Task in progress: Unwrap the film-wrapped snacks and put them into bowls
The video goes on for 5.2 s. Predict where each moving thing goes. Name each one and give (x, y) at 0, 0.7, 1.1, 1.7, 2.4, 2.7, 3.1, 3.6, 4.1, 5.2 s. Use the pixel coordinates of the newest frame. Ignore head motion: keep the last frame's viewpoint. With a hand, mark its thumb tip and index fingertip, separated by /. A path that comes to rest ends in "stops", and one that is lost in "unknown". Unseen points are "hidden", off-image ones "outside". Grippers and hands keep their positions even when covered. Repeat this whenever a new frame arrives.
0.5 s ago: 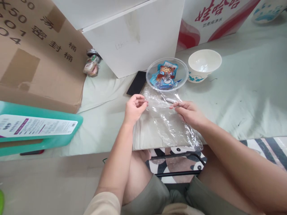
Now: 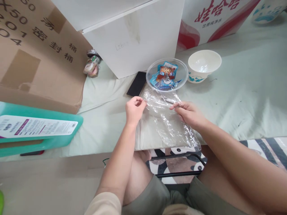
left hand: (145, 102)/(143, 102) (148, 105)/(145, 102) (148, 103)/(147, 102) (142, 98)/(138, 100) (145, 102)/(143, 103) (142, 99)/(139, 101) (144, 98)/(140, 97) (145, 99)/(141, 99) (143, 96)/(139, 99) (150, 97)/(148, 101)

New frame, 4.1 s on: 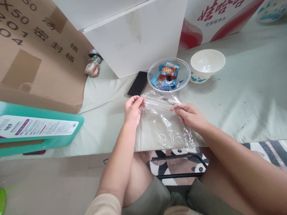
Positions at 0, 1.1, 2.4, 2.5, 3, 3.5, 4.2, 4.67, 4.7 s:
clear plastic film sheet: (166, 122) (168, 123) (172, 121) (175, 122) (175, 131) (182, 122) (181, 127) (177, 133) (176, 134)
left hand: (144, 96)/(140, 99) (151, 97)/(150, 101) (169, 111)/(165, 115) (172, 118)/(169, 120) (171, 118)/(169, 117) (163, 128)/(163, 128) (170, 134)/(168, 128) stops
right hand: (174, 111)/(171, 112) (174, 112)/(171, 114) (198, 102)/(200, 94) (204, 102)/(205, 93) (194, 111)/(192, 113) (208, 107)/(206, 100) (203, 110)/(196, 102) (191, 116)/(181, 113) (190, 116)/(181, 114)

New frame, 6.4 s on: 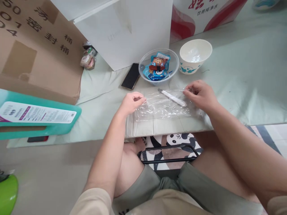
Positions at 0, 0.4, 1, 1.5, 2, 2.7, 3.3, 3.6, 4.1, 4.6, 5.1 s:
clear plastic film sheet: (164, 105) (164, 107) (157, 129) (156, 132) (162, 94) (162, 104) (163, 103) (166, 95) (179, 98) (174, 103) (176, 81)
left hand: (146, 99)/(145, 103) (146, 104)/(145, 98) (148, 137)/(151, 129) (143, 113)/(141, 111) (149, 92)/(157, 100) (152, 99)/(153, 100) (158, 99)/(152, 86) (165, 99)/(162, 97) (162, 89)/(162, 94) (163, 100)/(164, 89) (174, 85)/(175, 78)
right hand: (183, 92)/(185, 93) (185, 94)/(183, 88) (158, 141)/(149, 113) (157, 128)/(162, 127) (162, 99)/(172, 103) (172, 95)/(171, 98) (172, 98)/(176, 85) (174, 96)/(177, 90) (198, 88)/(193, 91) (181, 105)/(180, 98) (189, 87)/(185, 83)

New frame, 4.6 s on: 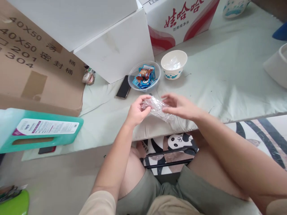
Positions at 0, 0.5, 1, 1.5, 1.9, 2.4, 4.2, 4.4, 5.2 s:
clear plastic film sheet: (158, 109) (157, 90) (165, 79) (172, 69) stops
pink snack packet: (88, 79) (88, 79) (88, 79) (88, 79) (88, 79) (88, 79) (110, 106) (112, 106) (134, 106)
clear plastic film wrapper: (88, 78) (88, 78) (88, 78) (88, 78) (88, 78) (88, 78) (110, 105) (112, 106) (137, 107)
dark brown wrapped snack: (88, 68) (88, 68) (88, 68) (88, 68) (88, 68) (79, 71) (94, 92) stops
small green and brown wrapped snack: (91, 72) (91, 72) (91, 72) (91, 72) (91, 72) (86, 76) (95, 100) stops
left hand: (149, 107)/(149, 98) (155, 93)/(155, 87) (172, 66)/(175, 62) (142, 85)/(130, 90) (115, 107)/(109, 113) (100, 110)/(104, 115) (105, 107)/(99, 107) (107, 108)/(100, 108) (110, 105)/(118, 105)
right hand: (162, 110)/(162, 104) (166, 94)/(164, 91) (162, 92)/(161, 90) (161, 96)/(166, 100) (131, 114)/(144, 117) (76, 81)/(77, 79) (137, 125)/(133, 124) (136, 119)/(133, 118) (153, 110)/(151, 109)

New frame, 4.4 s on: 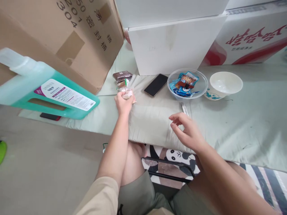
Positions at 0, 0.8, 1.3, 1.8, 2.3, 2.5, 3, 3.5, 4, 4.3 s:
white utility knife: (185, 111) (182, 116) (190, 112) (193, 112) (179, 116) (183, 114) (181, 112) (174, 112) (170, 116) (187, 113)
pink snack packet: (128, 96) (153, 103) (167, 113) (171, 120) (164, 110) (167, 115) (167, 117) (161, 111) (160, 110) (150, 107)
clear plastic film wrapper: (128, 95) (154, 107) (167, 115) (170, 120) (162, 110) (166, 115) (165, 118) (159, 112) (158, 111) (148, 107)
left hand: (132, 97)/(124, 94) (146, 97)/(152, 100) (162, 111)/(170, 110) (176, 115)/(173, 107) (166, 103)/(159, 103) (168, 107)/(162, 106) (167, 103)/(160, 110) (158, 99)/(152, 105) (156, 98)/(152, 104) (148, 96)/(148, 102)
right hand: (171, 124)/(169, 122) (184, 119)/(181, 117) (177, 112)/(178, 116) (180, 112)/(183, 112) (176, 114)/(173, 124) (181, 109)/(174, 117) (178, 107)/(173, 116) (172, 113)/(171, 122) (167, 116)/(167, 126) (186, 115)/(187, 123)

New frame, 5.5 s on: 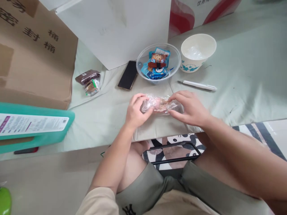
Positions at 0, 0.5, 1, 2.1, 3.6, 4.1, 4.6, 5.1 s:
pink snack packet: (159, 106) (159, 107) (157, 109) (152, 115) (172, 46) (155, 68) (152, 68) (154, 58)
clear plastic film wrapper: (160, 105) (157, 102) (161, 102) (157, 108) (163, 109) (161, 112) stops
left hand: (150, 106)/(146, 102) (121, 100)/(121, 104) (139, 105)/(138, 100) (145, 124)/(144, 123) (137, 106)/(139, 99) (138, 106)/(139, 99) stops
right hand: (171, 109)/(168, 106) (202, 78)/(200, 72) (161, 107)/(158, 99) (152, 115)/(149, 100) (167, 72)/(167, 46) (167, 85)/(165, 68) (159, 75)/(154, 66) (163, 48)/(163, 45)

